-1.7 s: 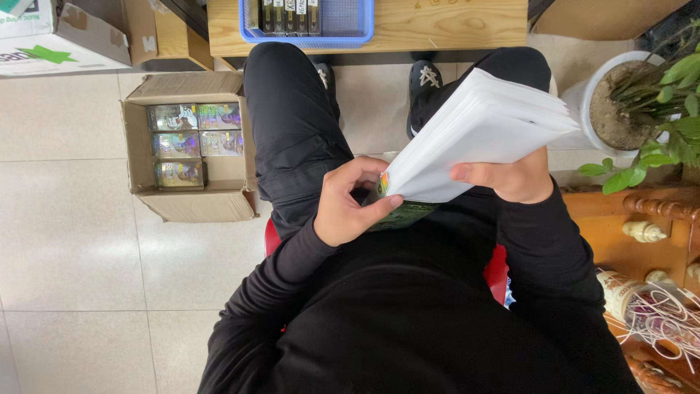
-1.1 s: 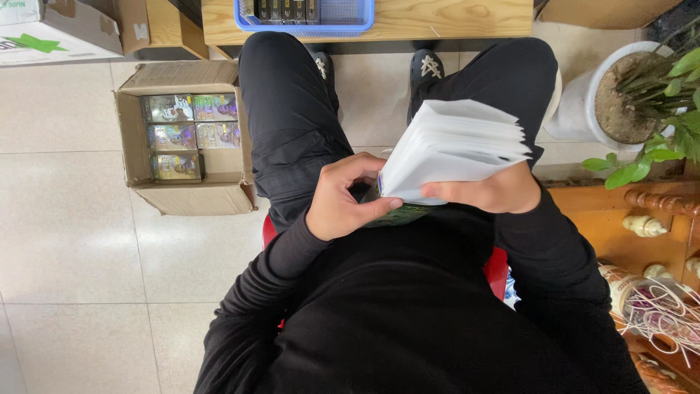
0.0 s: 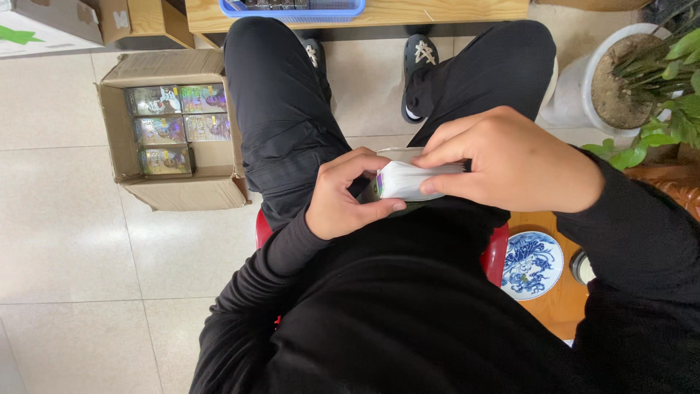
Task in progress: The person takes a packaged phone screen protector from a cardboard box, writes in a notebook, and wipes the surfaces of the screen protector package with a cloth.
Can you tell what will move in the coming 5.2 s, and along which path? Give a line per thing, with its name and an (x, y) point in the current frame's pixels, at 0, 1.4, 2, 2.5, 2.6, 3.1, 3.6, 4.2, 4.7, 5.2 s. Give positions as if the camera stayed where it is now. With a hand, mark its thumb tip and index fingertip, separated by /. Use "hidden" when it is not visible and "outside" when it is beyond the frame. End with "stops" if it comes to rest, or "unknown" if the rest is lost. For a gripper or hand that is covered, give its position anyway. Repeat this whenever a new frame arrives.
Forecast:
green holographic screen protector box: (402, 204) (390, 190) (398, 188) (401, 183) (401, 180) (382, 173) (367, 79) outside outside outside
stack of white protector sleeves: (416, 181) (395, 182) hidden hidden hidden hidden hidden hidden hidden hidden
left hand: (407, 208)/(396, 175) (368, 187)/(358, 159) (386, 198)/(391, 188) (391, 204)/(392, 191) (388, 194)/(391, 187) (385, 152)/(387, 138) (366, 29)/(362, 8) outside outside outside
right hand: (426, 190)/(410, 175) (421, 187)/(429, 164) (424, 189)/(426, 173) (423, 190)/(418, 180) (414, 194)/(414, 177) (400, 145)/(398, 136) (384, 131)/(370, 100) outside outside outside

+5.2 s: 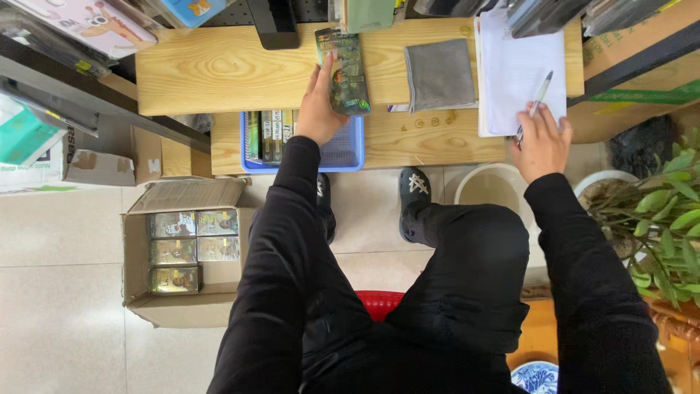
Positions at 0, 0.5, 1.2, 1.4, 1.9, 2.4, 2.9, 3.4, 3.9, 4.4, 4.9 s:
green holographic screen protector box: (343, 72) (342, 65) (343, 58) stops
white lined notebook: (522, 74) (536, 108) (386, 141) (388, 137) (398, 141) (387, 198) (175, 198) (181, 257) (369, 122) (416, 147) (421, 158)
clear ballpoint pen: (535, 105) (581, 151) (510, 87) (468, 93) (477, 107) (518, 125) (508, 114) (496, 102) (481, 87) (506, 112) (457, 153)
left hand: (346, 122)/(330, 58) (355, 116)/(328, 79) (373, 165)/(367, 138) (373, 165)/(370, 136) (378, 151)/(378, 133) (374, 203)/(367, 203) (170, 219)/(158, 209) (171, 279)/(163, 257) (351, 143)/(337, 128) (397, 155)/(389, 148) (405, 171)/(396, 165)
right hand: (517, 142)/(521, 124) (568, 157)/(559, 159) (471, 125)/(493, 101) (441, 99)/(446, 88) (461, 106)/(455, 101) (509, 128)/(498, 130) (554, 156)/(570, 160) (565, 138)/(582, 167) (443, 83)/(438, 95) (562, 111)/(476, 102) (412, 150)/(412, 137)

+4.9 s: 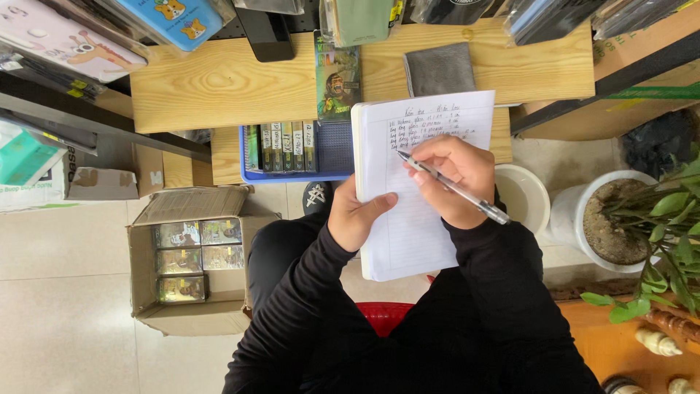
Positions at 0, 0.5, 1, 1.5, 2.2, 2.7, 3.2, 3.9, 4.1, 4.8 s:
clear ballpoint pen: (454, 187) (459, 196) (457, 196) (459, 197) (463, 197) (463, 197) (474, 189) (463, 189) stops
left hand: (403, 195)/(394, 188) (408, 202)/(399, 196) (408, 203)/(399, 200) (407, 204)/(402, 194) (408, 205)/(402, 199) (409, 205)/(401, 201) (408, 196)/(399, 191) stops
right hand: (410, 174)/(409, 160) (421, 163)/(426, 182) (418, 161)/(425, 184) (419, 163)/(428, 186) (424, 161)/(436, 190) (426, 161)/(437, 189) (433, 154)/(451, 190) (424, 154)/(439, 185) (425, 154)/(438, 185) (430, 154)/(443, 187)

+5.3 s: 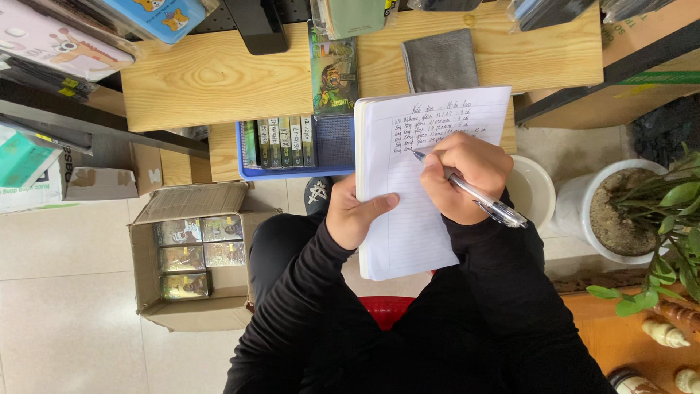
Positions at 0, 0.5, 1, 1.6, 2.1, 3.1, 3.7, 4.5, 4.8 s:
clear ballpoint pen: (469, 188) (476, 184) (472, 184) (475, 184) (474, 185) (485, 181) (482, 178) (490, 175) (535, 146)
left hand: (404, 197)/(395, 192) (403, 193)/(393, 186) (404, 195)/(395, 187) (405, 195)/(393, 189) (404, 196)/(394, 188) (402, 194)/(392, 186) (398, 192)/(390, 183) (399, 192)/(391, 181) (405, 188)/(395, 178)
right hand: (428, 148)/(446, 184) (433, 146)/(450, 181) (430, 146)/(448, 180) (434, 145)/(452, 181) (434, 146)/(453, 182) (449, 139)/(468, 181) (441, 138)/(457, 178) (453, 133)/(468, 173) (494, 125)/(499, 147)

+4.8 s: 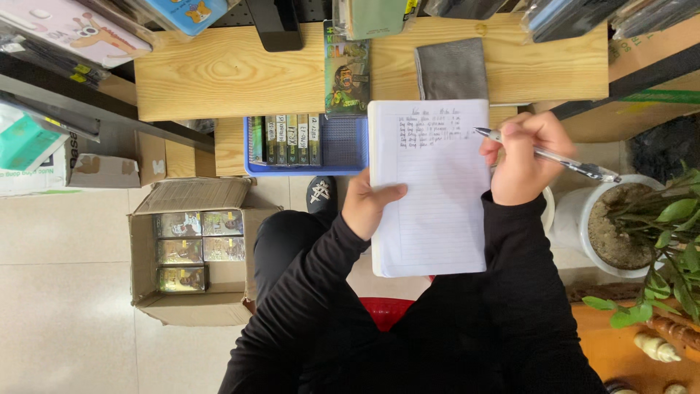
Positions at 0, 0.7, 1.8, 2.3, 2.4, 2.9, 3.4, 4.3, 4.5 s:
clear ballpoint pen: (546, 154) (526, 150) (495, 179) (496, 180) stops
left hand: (416, 189)/(407, 178) (422, 194)/(416, 178) (401, 189)/(395, 178) stops
right hand: (506, 132)/(510, 153) (485, 133)/(481, 145) (457, 141)/(461, 166) (457, 145)/(463, 170) (454, 144)/(462, 172) (459, 141)/(468, 173) (461, 142)/(471, 173) stops

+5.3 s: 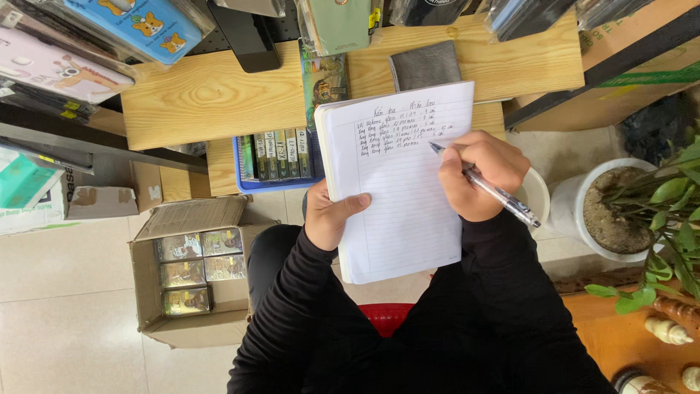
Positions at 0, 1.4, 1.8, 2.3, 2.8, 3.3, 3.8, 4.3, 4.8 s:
white lined notebook: (395, 182) (395, 183) (395, 183) (393, 182) (393, 182) (393, 182) (393, 181) (384, 168) (373, 164)
clear ballpoint pen: (485, 184) (480, 181) (483, 185) (487, 181) (489, 182) (489, 182) (495, 183) (497, 153) (454, 175)
left hand: (373, 196)/(368, 183) (371, 196)/(366, 183) (373, 198)/(368, 183) (372, 197)/(366, 182) (373, 196)/(365, 183) (372, 197)/(364, 182) (371, 197)/(365, 182) (365, 183)/(361, 169) (362, 178)/(354, 168)
right hand: (450, 143)/(462, 181) (447, 144)/(460, 178) (449, 144)/(460, 179) (455, 142)/(466, 179) (457, 143)/(469, 180) (461, 141)/(470, 176) (460, 142)/(473, 175) (499, 128)/(506, 90) (428, 158)/(445, 162)

